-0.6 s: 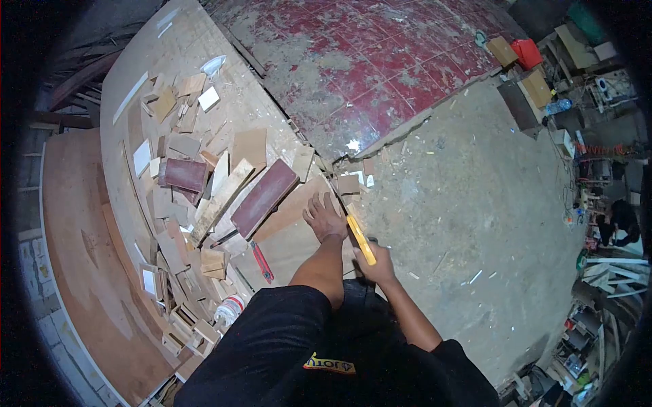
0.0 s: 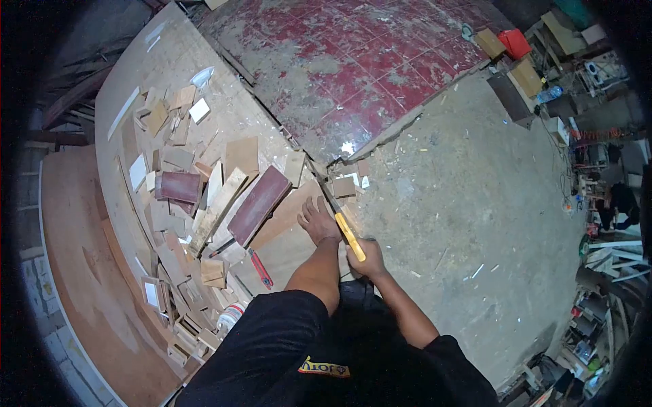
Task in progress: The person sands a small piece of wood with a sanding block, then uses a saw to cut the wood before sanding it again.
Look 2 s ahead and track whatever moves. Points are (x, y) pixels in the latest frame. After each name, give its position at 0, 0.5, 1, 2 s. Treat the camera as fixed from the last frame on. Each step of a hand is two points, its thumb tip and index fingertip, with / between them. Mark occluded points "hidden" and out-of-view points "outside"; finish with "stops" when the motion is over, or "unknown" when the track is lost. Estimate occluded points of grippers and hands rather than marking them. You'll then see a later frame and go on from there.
hand saw with yellow handle: (341, 221) (372, 264) (351, 231) (343, 219)
right hand: (350, 248)/(355, 250) (377, 292)/(383, 296) (359, 262)/(361, 259) (351, 248)/(357, 249)

